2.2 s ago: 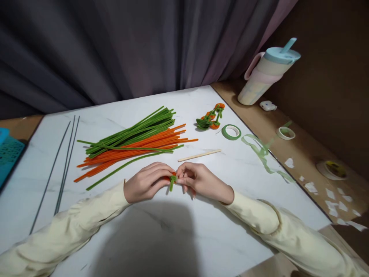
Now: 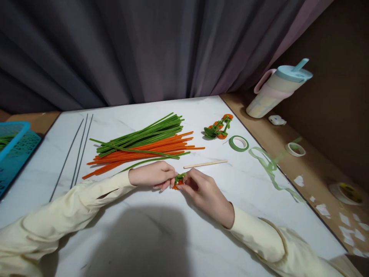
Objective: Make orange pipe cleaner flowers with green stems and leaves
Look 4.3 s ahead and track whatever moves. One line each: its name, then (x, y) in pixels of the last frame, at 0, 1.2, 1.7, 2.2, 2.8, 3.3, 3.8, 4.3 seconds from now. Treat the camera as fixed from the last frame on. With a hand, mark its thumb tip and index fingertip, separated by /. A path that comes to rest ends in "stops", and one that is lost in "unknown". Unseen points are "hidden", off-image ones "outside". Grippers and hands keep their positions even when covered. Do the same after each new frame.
left hand: (180, 173)/(171, 186) (177, 181)/(167, 195) (175, 183)/(168, 193) (177, 183)/(171, 195) (176, 186)/(185, 177) (176, 185)/(182, 182) (177, 187)/(183, 183) (174, 186)/(182, 183)
right hand: (180, 184)/(186, 187) (183, 189)/(178, 178) (183, 185)/(177, 183) (186, 184)/(178, 179) (188, 182)/(182, 178) (188, 182)/(181, 177) (188, 184)/(179, 179) (188, 184)/(179, 179)

